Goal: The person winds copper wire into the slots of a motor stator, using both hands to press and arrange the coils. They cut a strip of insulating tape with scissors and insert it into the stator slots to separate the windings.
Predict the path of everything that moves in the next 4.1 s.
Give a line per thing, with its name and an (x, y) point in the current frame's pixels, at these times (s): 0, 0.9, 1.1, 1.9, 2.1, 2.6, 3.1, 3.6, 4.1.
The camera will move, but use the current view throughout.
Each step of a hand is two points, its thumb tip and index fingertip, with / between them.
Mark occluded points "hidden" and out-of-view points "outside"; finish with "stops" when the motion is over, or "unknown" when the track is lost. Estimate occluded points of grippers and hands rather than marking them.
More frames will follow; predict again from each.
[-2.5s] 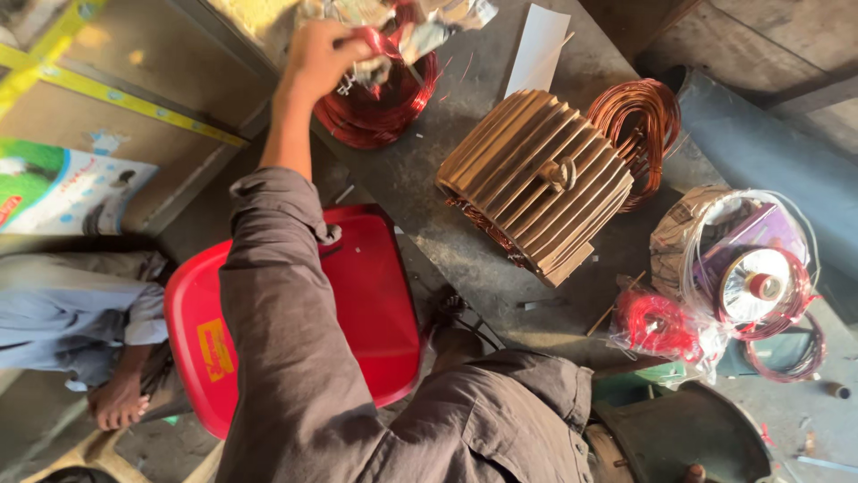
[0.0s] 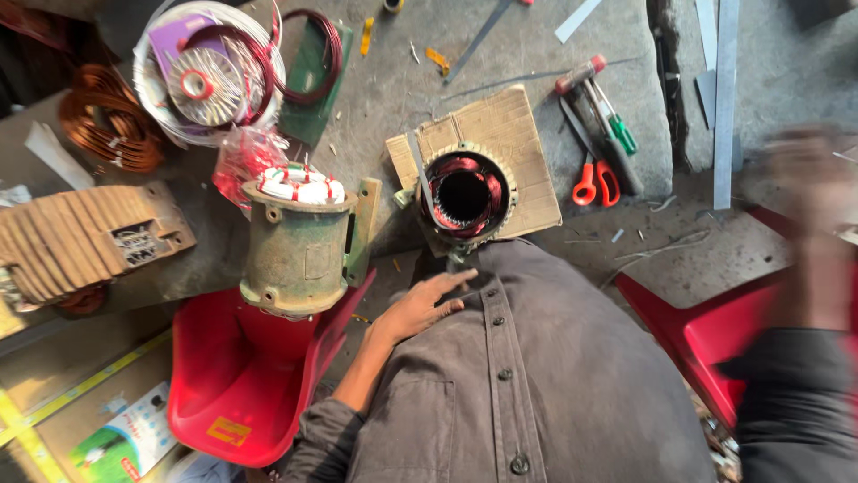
translucent insulating strip: (420, 168) (434, 189) (428, 185) (401, 177) (405, 173) (400, 170) (403, 163) (398, 179) (420, 166)
finned motor stator with copper windings: (465, 195) (459, 186) (455, 187) (444, 190) (442, 190) (436, 192) stops
left hand: (459, 302)/(464, 275) (451, 210)/(453, 219) (444, 203)/(442, 213) (415, 183)/(403, 161) (416, 184)/(405, 157) (411, 172)/(402, 154) (410, 168)/(408, 162) (405, 194)/(395, 190) (407, 168)/(403, 165)

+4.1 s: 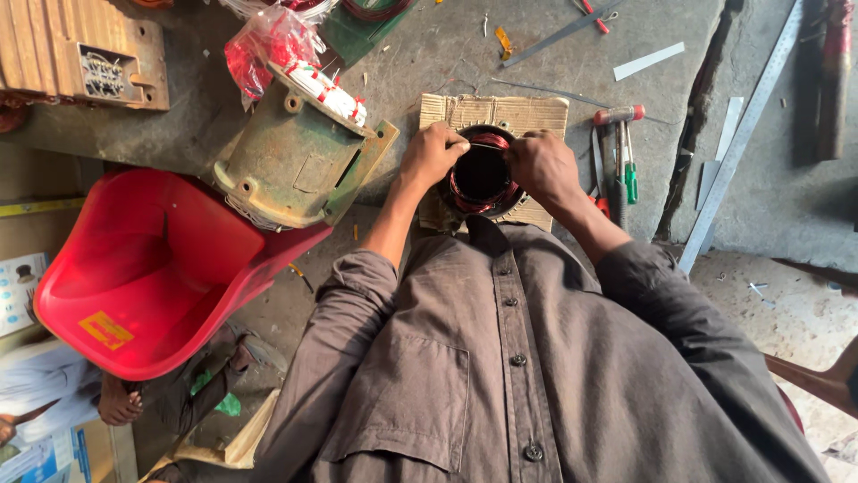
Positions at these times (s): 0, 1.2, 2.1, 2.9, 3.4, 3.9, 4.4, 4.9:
translucent insulating strip: (485, 145) (449, 144) (470, 171) hidden hidden (415, 121) (420, 144) (421, 138)
left hand: (469, 143)/(464, 139) (450, 177)/(441, 161) (450, 197)/(444, 198) (443, 201)/(431, 168) (444, 193)/(442, 199) (441, 189)/(446, 179) (443, 186)/(437, 198) (438, 181)/(440, 192)
right hand: (505, 151)/(515, 156) (476, 149)/(463, 142) (481, 214)/(476, 199) (471, 209)/(466, 201) (468, 205)/(465, 207) (454, 200)/(463, 193) (483, 208)/(477, 200) (497, 160)/(503, 157)

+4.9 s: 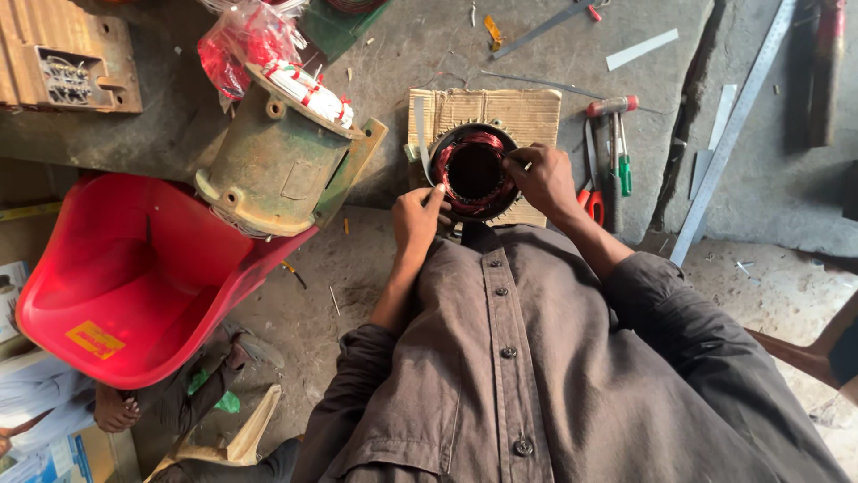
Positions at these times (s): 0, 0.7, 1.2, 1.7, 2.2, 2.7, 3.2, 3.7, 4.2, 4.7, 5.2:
translucent insulating strip: (422, 141) (433, 150) (441, 157) (438, 162) (446, 183) (451, 169) (446, 180) (441, 177) (445, 183) hidden hidden
left hand: (443, 185)/(444, 196) (453, 189)/(449, 187) (455, 183)/(464, 195) (455, 185)/(463, 199) (458, 179)/(458, 188) (449, 181)/(459, 197) (446, 184)/(453, 187) (444, 178)/(447, 180) (442, 182)/(439, 182) (452, 195)/(450, 191) (467, 213)/(470, 200)
right hand: (504, 162)/(509, 158) (445, 155)/(415, 157) (466, 138)/(454, 140) (454, 152)/(443, 150) (473, 176)/(450, 176) (451, 162)/(451, 153) (447, 178)/(452, 176) (446, 167)/(452, 160) (455, 190)/(458, 179) (479, 203)/(466, 197) (495, 220)/(475, 203)

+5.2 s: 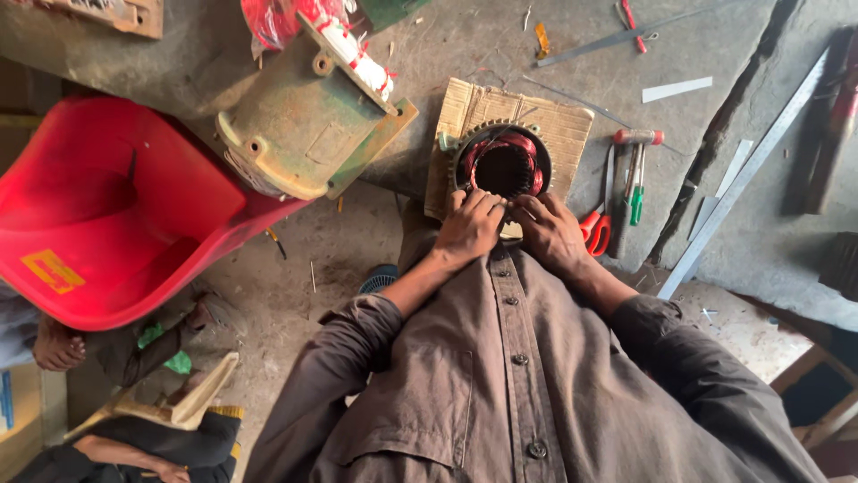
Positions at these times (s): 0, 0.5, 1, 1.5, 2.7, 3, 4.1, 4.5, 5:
left hand: (498, 218)/(503, 205) (508, 203)/(516, 193) (484, 147)/(471, 126) (483, 143)/(488, 138) (492, 140)/(492, 136) (494, 136)/(491, 133) (495, 132)/(489, 126) (488, 137)/(485, 133) (471, 158)/(467, 140)
right hand: (525, 229)/(511, 208) (533, 158)/(549, 145) (516, 130)/(508, 97) (513, 139)/(514, 134) (525, 153)/(507, 134) (527, 151)/(515, 137) (521, 148)/(531, 148) (520, 152)/(529, 154) (493, 137)/(475, 130)

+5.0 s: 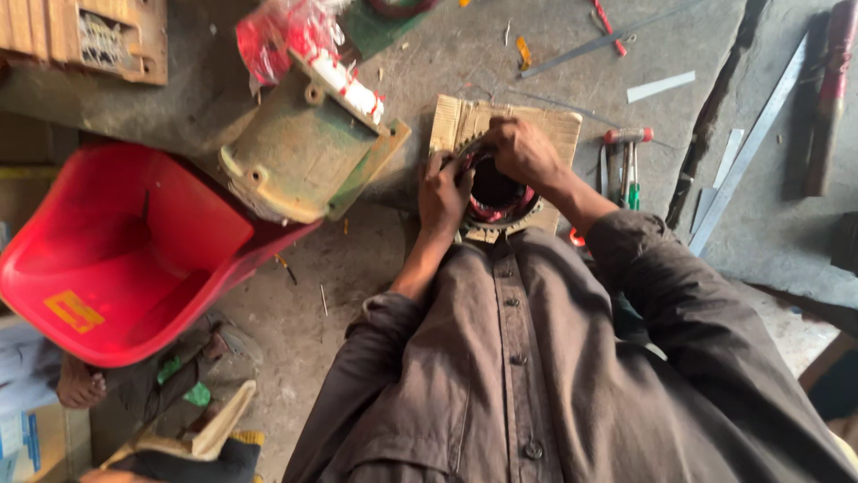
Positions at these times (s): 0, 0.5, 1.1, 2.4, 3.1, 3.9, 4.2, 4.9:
left hand: (471, 174)/(465, 157) (472, 191)/(457, 165) (501, 186)/(491, 177) (502, 221)/(501, 205) (488, 182)/(485, 168) (472, 151)/(478, 146) (482, 153)/(480, 147) (477, 170)/(471, 158)
right hand: (490, 152)/(473, 147) (524, 166)/(529, 159) (515, 161)/(523, 156) (523, 160)/(533, 153) (512, 165)/(524, 155) (502, 161)/(486, 149) (503, 158)/(490, 148) (488, 153)/(488, 141)

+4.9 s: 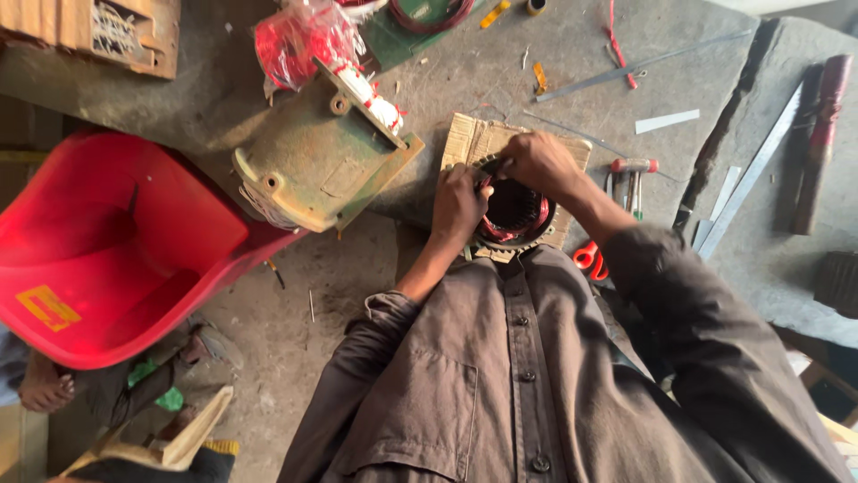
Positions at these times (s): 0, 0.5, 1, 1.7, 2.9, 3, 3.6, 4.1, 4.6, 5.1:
finned motor stator with copper windings: (511, 205) (507, 204) (504, 204) (504, 208) (498, 195) (498, 194) (504, 195) (503, 195) (499, 200) (491, 200)
left hand: (489, 190)/(485, 177) (516, 178)/(498, 176) (508, 177)/(486, 172) (526, 183)/(497, 172) (512, 247)/(508, 230) (509, 240)/(507, 228) (468, 217)/(467, 207) (478, 200)/(461, 163) (478, 188)/(468, 163) (488, 177)/(475, 169)
right hand: (501, 174)/(501, 161) (534, 187)/(540, 190) (532, 195)/(536, 192) (530, 196)/(537, 193) (523, 192)/(533, 191) (523, 194)/(532, 192) (493, 227)/(496, 215) (480, 232)/(482, 220) (508, 209)/(512, 197) (521, 187)/(525, 189)

